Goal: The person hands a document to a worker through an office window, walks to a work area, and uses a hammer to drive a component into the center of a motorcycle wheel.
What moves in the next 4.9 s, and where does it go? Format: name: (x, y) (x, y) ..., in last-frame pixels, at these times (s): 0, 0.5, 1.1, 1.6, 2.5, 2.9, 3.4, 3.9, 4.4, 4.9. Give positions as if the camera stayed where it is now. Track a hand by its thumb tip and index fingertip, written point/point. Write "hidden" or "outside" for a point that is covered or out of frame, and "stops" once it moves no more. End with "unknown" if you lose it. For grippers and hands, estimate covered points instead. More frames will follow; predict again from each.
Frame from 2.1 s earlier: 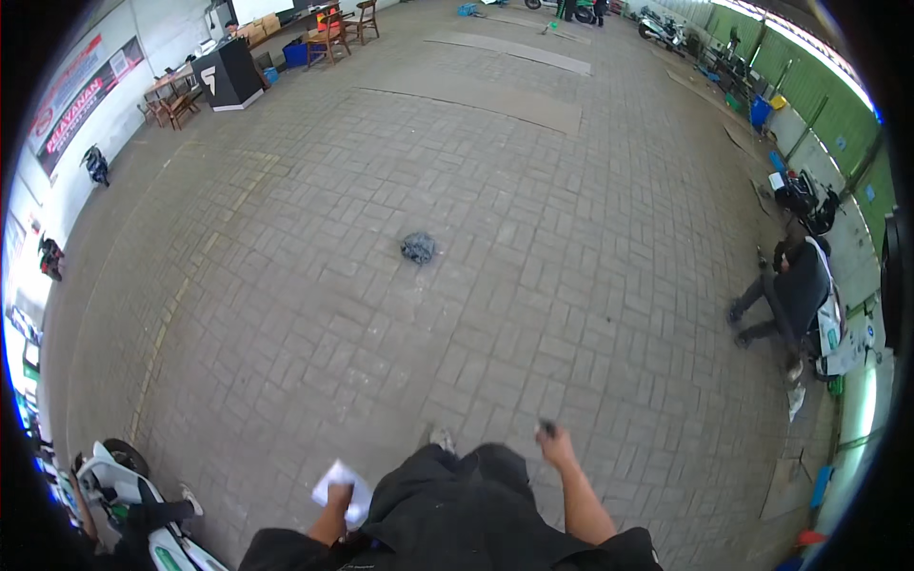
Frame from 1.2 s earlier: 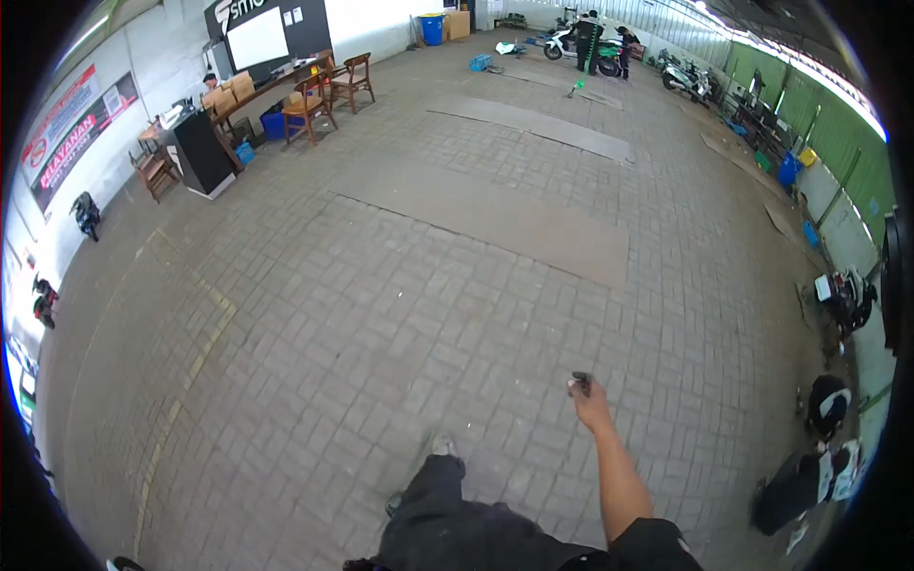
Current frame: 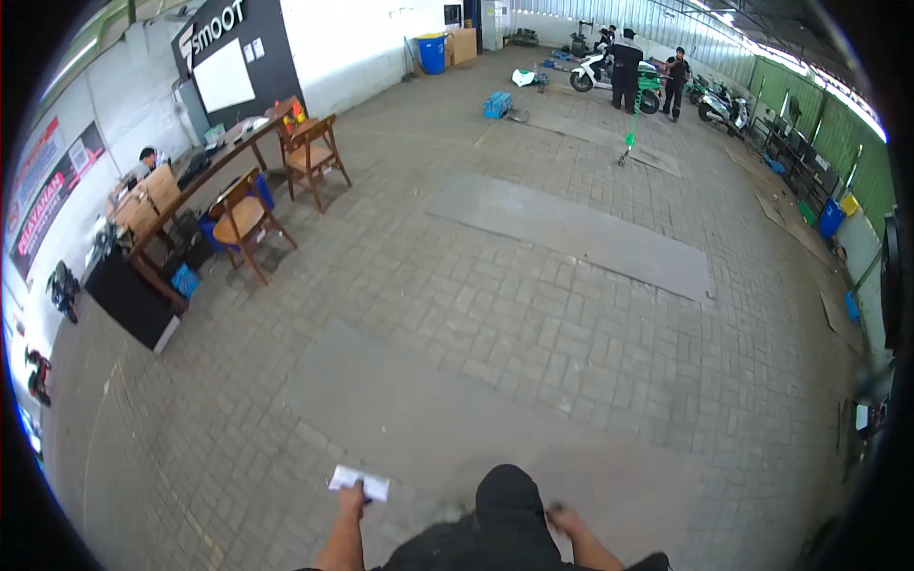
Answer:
white and blue paper form: (360, 482) (381, 349) (368, 192) (388, 171) (412, 98) (419, 83) (427, 70) (425, 72) (444, 60) (442, 61)
left hand: (365, 480)/(361, 483) (362, 362)/(355, 367) (384, 188)/(379, 198) (381, 168)/(378, 175) (412, 96)/(409, 100) (411, 97)/(411, 100) (428, 69)/(425, 72) (428, 71)/(426, 74) (444, 59)/(442, 61) (444, 61)/(443, 62)
right hand: (546, 511)/(552, 511) (527, 294)/(535, 299) (508, 257)/(509, 260) (473, 130)/(478, 133) (471, 104)/(473, 109) (467, 74)/(472, 78) (469, 84)/(471, 87) (467, 64)/(470, 67) (480, 67)/(482, 69) (479, 56)/(480, 58)

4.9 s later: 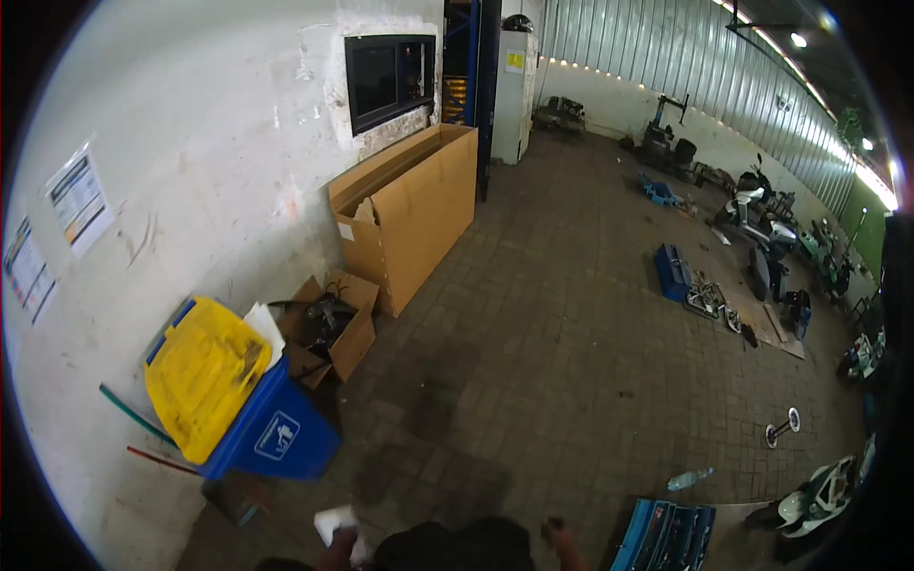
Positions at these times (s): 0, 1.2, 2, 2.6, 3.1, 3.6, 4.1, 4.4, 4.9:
white and blue paper form: (338, 528) (532, 154) (490, 107) (428, 81) (404, 108) (402, 112) (402, 113) (395, 103) (395, 103)
left hand: (351, 522)/(349, 515) (529, 175)/(530, 182) (444, 114)/(439, 115) (426, 114)/(417, 118) (426, 114)/(418, 118) (427, 116)/(418, 120) (426, 113)/(416, 118) (426, 113)/(417, 119) (419, 115)/(412, 116)
right hand: (546, 521)/(548, 526) (545, 181)/(535, 191) (501, 108)/(501, 112) (419, 92)/(416, 89) (391, 126)/(388, 124) (389, 130)/(385, 128) (388, 125)/(383, 125) (392, 125)/(386, 125) (431, 108)/(428, 102)

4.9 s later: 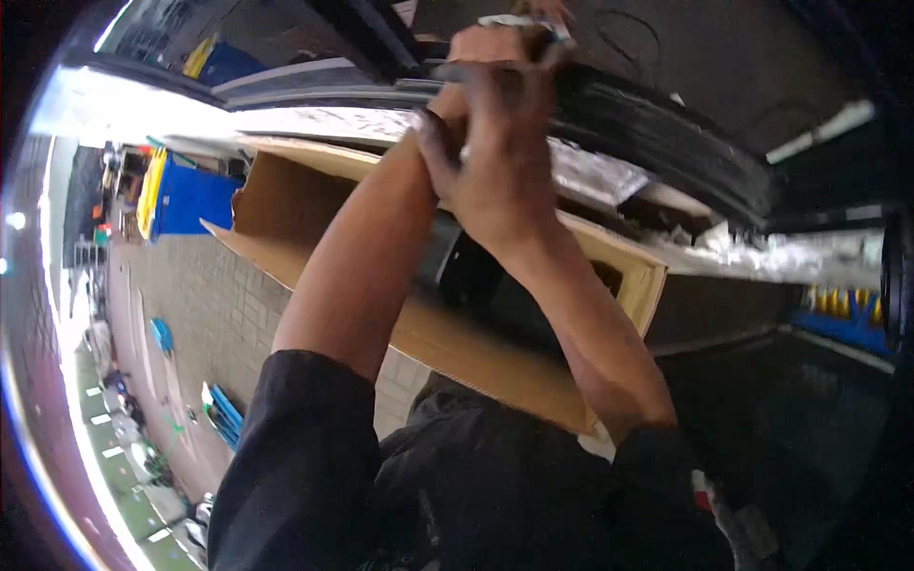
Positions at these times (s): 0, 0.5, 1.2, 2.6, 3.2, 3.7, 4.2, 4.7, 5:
left hand: (558, 59)/(542, 34) (533, 58)/(530, 34) (551, 56)/(536, 40) (557, 45)/(526, 44) stops
right hand: (424, 120)/(460, 64) (418, 112)/(465, 65) (417, 126)/(460, 96) (659, 73)/(685, 95) (658, 76)/(688, 86) (662, 75)/(687, 94) (662, 75)/(688, 91) (662, 75)/(688, 97) (658, 78)/(688, 85)

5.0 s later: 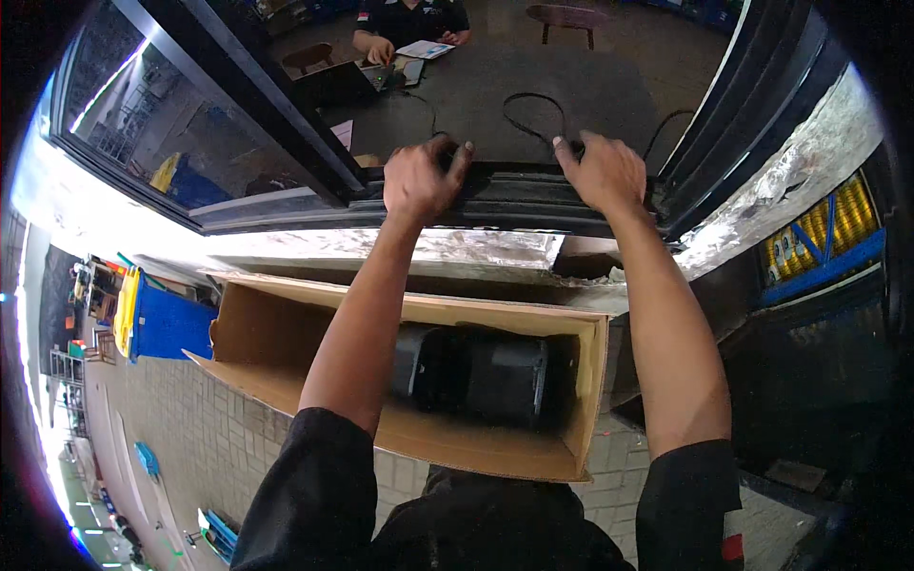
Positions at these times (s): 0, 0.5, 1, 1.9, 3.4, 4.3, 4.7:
right hand: (558, 147)/(586, 142) (558, 146)/(587, 143) (557, 147)/(587, 144) (557, 144)/(585, 140) (558, 142)/(588, 137) (560, 138)/(589, 137) (614, 358)/(652, 353)

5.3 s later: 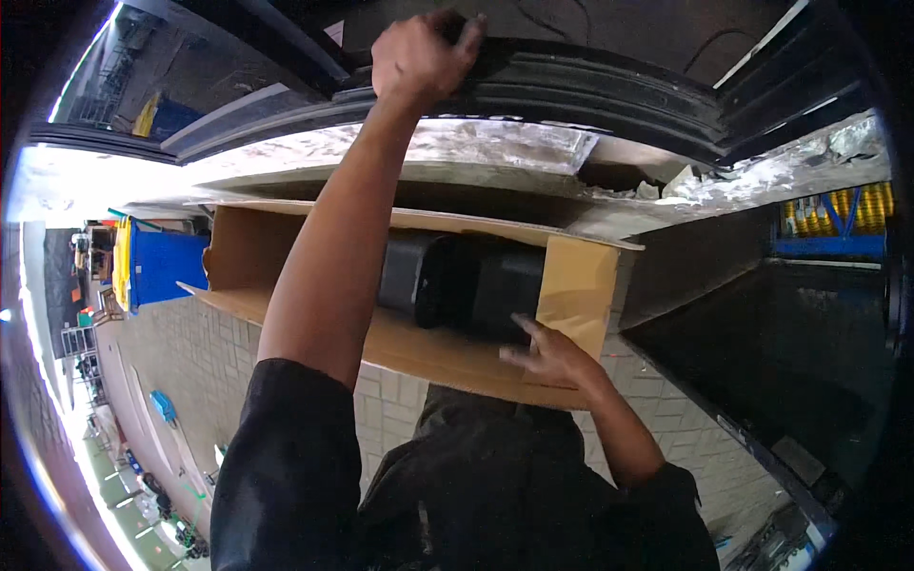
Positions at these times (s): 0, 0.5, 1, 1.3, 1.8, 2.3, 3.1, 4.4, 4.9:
white and blue paper form: outside outside outside outside outside outside outside outside (469, 22)
long cardboard box with flaps: (411, 300) (396, 284) (409, 273) (415, 272) (423, 285) (388, 277) (387, 257) (398, 258) (398, 258)
left hand: (481, 25)/(455, 26) (508, 28)/(473, 29) (506, 25)/(478, 28) (493, 23)/(468, 27) (499, 23)/(474, 27) (489, 41)/(457, 57) (504, 35)/(481, 46) (519, 65)/(494, 51) (525, 61)/(489, 55)
right hand: (504, 354)/(521, 324) (527, 360)/(534, 311) (531, 328)/(551, 275) (512, 314)/(523, 254) (529, 337)/(550, 300) (531, 294)/(551, 264) (544, 285)/(562, 250) (521, 26)/(513, 3) (532, 69)/(566, 43)

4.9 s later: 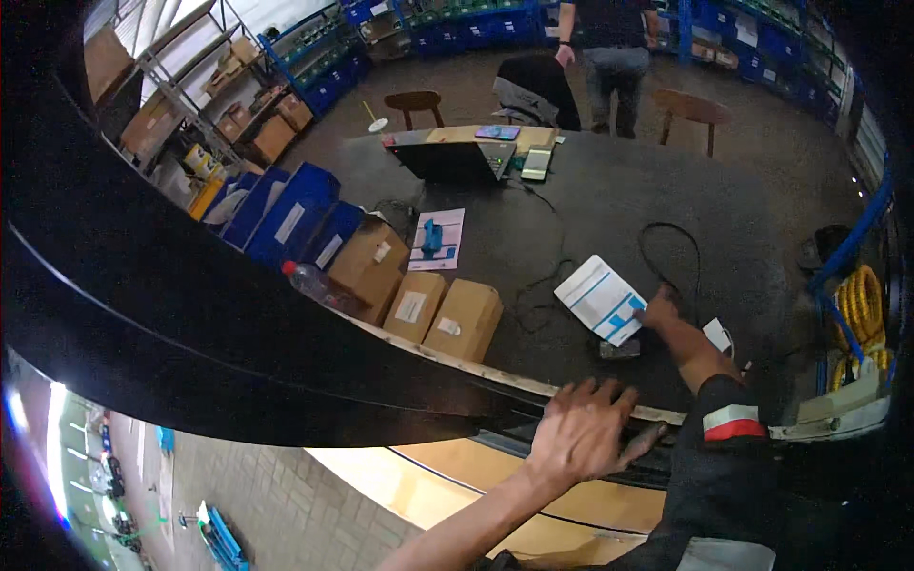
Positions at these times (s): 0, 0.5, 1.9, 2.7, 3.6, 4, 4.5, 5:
white and blue paper form: (601, 300) (617, 291) (670, 250) hidden outside outside outside outside
left hand: (654, 429)/(624, 398) (662, 425)/(638, 389) (649, 408)/(623, 378) outside/(637, 565) outside/(492, 560) outside/(447, 561) outside/(461, 562) outside/(460, 562)
right hand: (631, 315)/(667, 284) (644, 298)/(666, 285) (705, 176)/(735, 134) unknown

